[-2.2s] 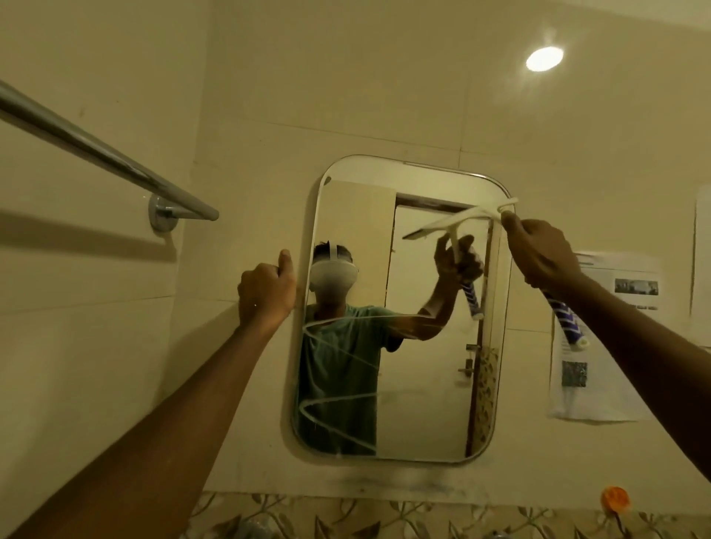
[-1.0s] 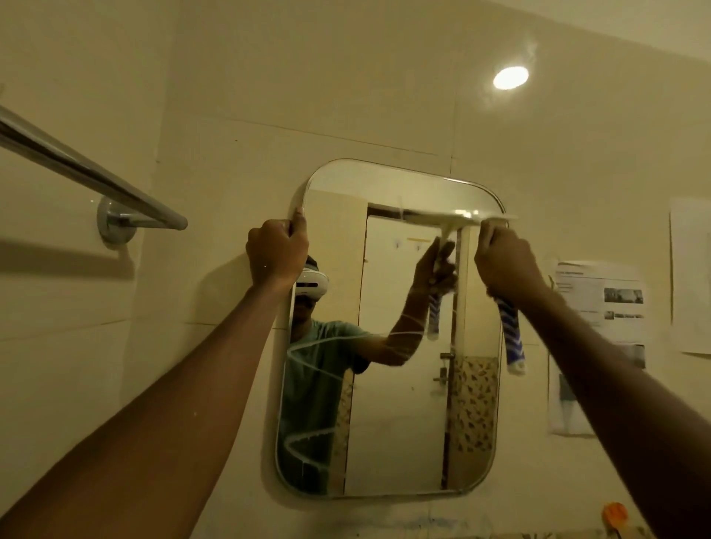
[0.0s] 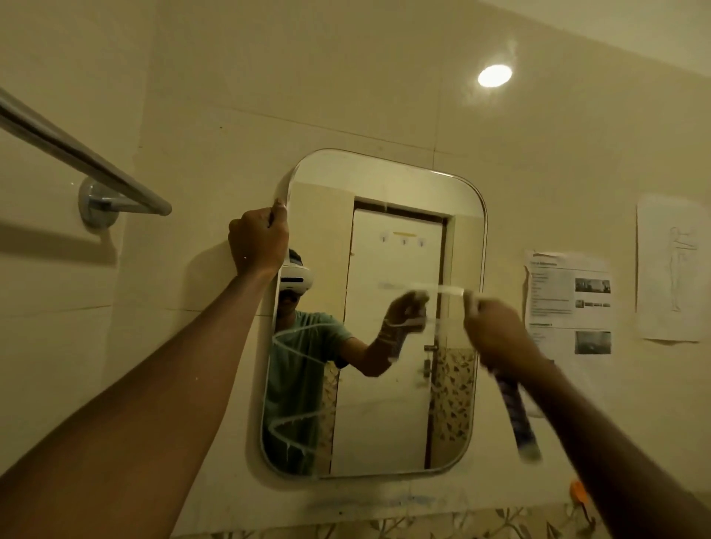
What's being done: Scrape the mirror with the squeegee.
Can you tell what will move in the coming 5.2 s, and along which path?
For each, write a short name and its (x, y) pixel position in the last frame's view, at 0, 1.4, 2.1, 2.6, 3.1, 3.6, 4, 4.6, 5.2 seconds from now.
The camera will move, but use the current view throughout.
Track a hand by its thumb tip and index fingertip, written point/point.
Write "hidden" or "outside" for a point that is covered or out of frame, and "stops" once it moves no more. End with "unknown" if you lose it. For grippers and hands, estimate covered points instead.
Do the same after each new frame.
white squeegee with blue striped handle: (491, 345) (479, 342) (463, 421) (462, 458) (435, 260) (439, 232) (406, 381) (362, 382) (348, 406)
left hand: (276, 201)/(279, 237) (267, 215)/(275, 247) (277, 231)/(281, 257) (278, 231)/(281, 253) (278, 233)/(281, 261) (278, 233)/(282, 262) (262, 229)/(280, 264) (248, 226)/(282, 253) (247, 229)/(282, 255)
right hand: (461, 294)/(459, 326) (467, 299)/(455, 325) (457, 389)/(442, 408) (449, 418)/(440, 452) (426, 210)/(416, 243) (426, 182)/(419, 219) (393, 331)/(384, 367) (343, 329)/(338, 361) (340, 354)/(327, 386)

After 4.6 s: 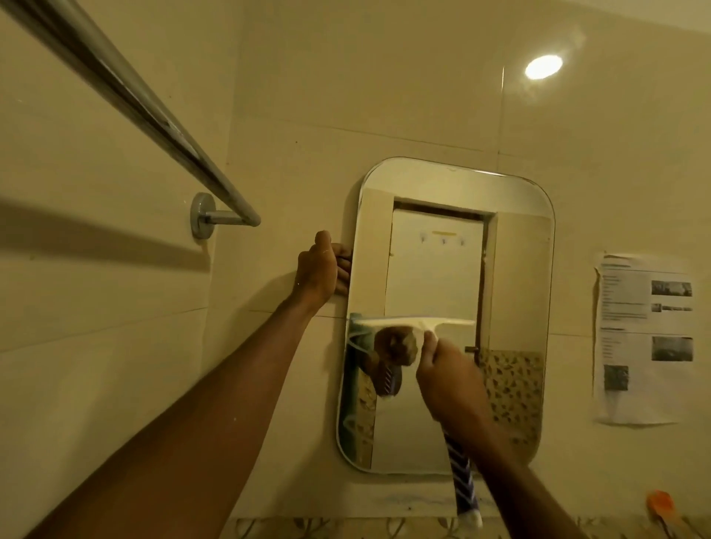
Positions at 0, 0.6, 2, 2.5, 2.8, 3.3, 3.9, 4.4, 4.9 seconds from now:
white squeegee with blue striped handle: (440, 383) (427, 406) (494, 290) (505, 337) (499, 298) (475, 357) (428, 399) (464, 428) (490, 455)
left hand: (324, 234)/(353, 259) (322, 236)/(352, 261) (333, 222)/(346, 256) (335, 218)/(347, 253) (337, 230)/(345, 266) (339, 261)/(348, 287) (334, 295)/(344, 329) stops
right hand: (419, 332)/(413, 363) (417, 356)/(404, 386) (480, 243)/(471, 273) (489, 283)/(481, 315) (489, 255)/(476, 284) (465, 304)/(452, 335) (423, 352)/(408, 378) (457, 388)/(443, 416) (481, 411)/(468, 440)

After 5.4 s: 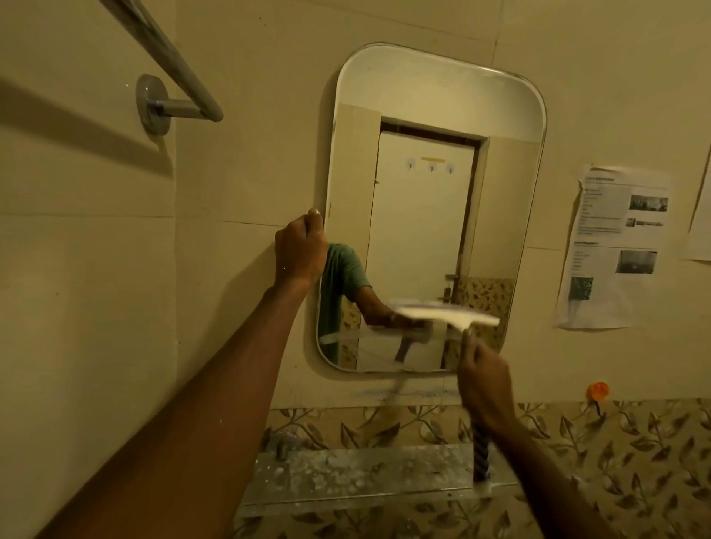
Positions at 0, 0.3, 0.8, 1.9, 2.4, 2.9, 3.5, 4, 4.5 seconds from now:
white squeegee with blue striped handle: (471, 369) (495, 349) (504, 182) (447, 344) (404, 369) (463, 159) (422, 229) (427, 210) (484, 180)
left hand: (310, 209)/(324, 237) (312, 209)/(325, 237) (312, 170)/(318, 216) (304, 177)/(321, 222) (301, 180)/(322, 224) (313, 95)/(327, 131) (309, 73)/(340, 121) (305, 72)/(337, 125) (320, 113)/(329, 140)
right hand: (464, 333)/(452, 359) (492, 312)/(475, 333) (503, 128)/(486, 167) (441, 299)/(426, 331) (392, 341)/(380, 366) (467, 98)/(448, 140) (409, 175)/(396, 210) (421, 162)/(406, 193) (479, 130)/(463, 167)

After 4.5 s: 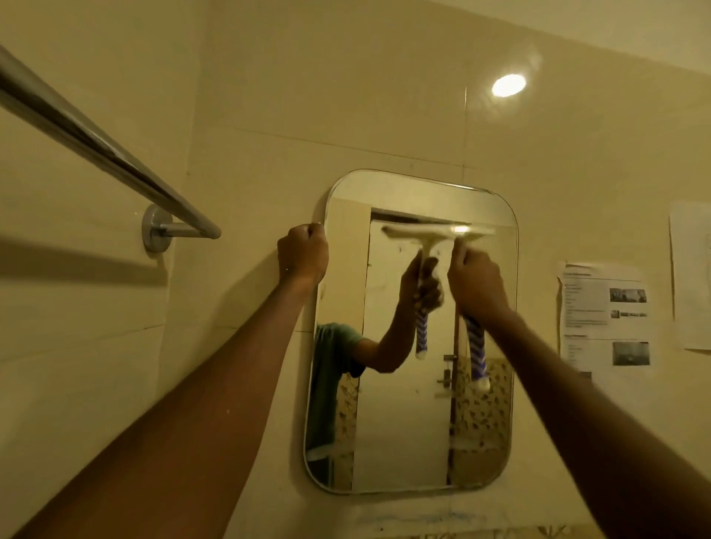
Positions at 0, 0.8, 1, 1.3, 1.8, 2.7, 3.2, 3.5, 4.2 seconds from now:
white squeegee with blue striped handle: (467, 283) (487, 449) (501, 440) (513, 471) (477, 452) (420, 507) (399, 513) outside (448, 522)
left hand: (311, 225)/(319, 250) (309, 278)/(319, 295) (308, 292)/(315, 307) (309, 297)/(313, 310) (310, 313)/(315, 340) (307, 330)/(315, 353) stops
right hand: (456, 239)/(446, 271) (477, 406)/(466, 438) (485, 392)/(477, 425) (502, 423)/(486, 450) (470, 409)/(456, 438) (415, 455)/(404, 499) (393, 457)/(378, 501) (398, 502)/outside (432, 483)/(423, 518)

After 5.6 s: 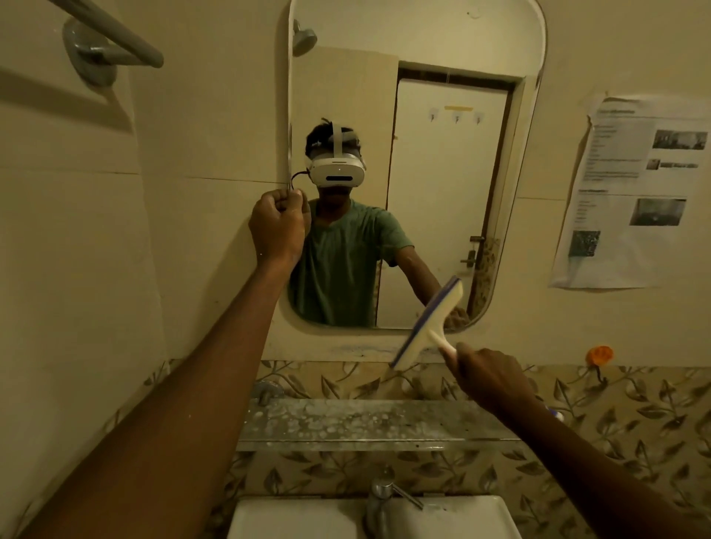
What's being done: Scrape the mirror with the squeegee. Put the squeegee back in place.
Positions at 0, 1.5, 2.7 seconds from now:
white squeegee with blue striped handle: (461, 361) (627, 528) outside
left hand: (294, 190)/(293, 195) (446, 390)/(438, 353) outside
right hand: (441, 355)/(456, 361) (609, 482)/(619, 536) outside

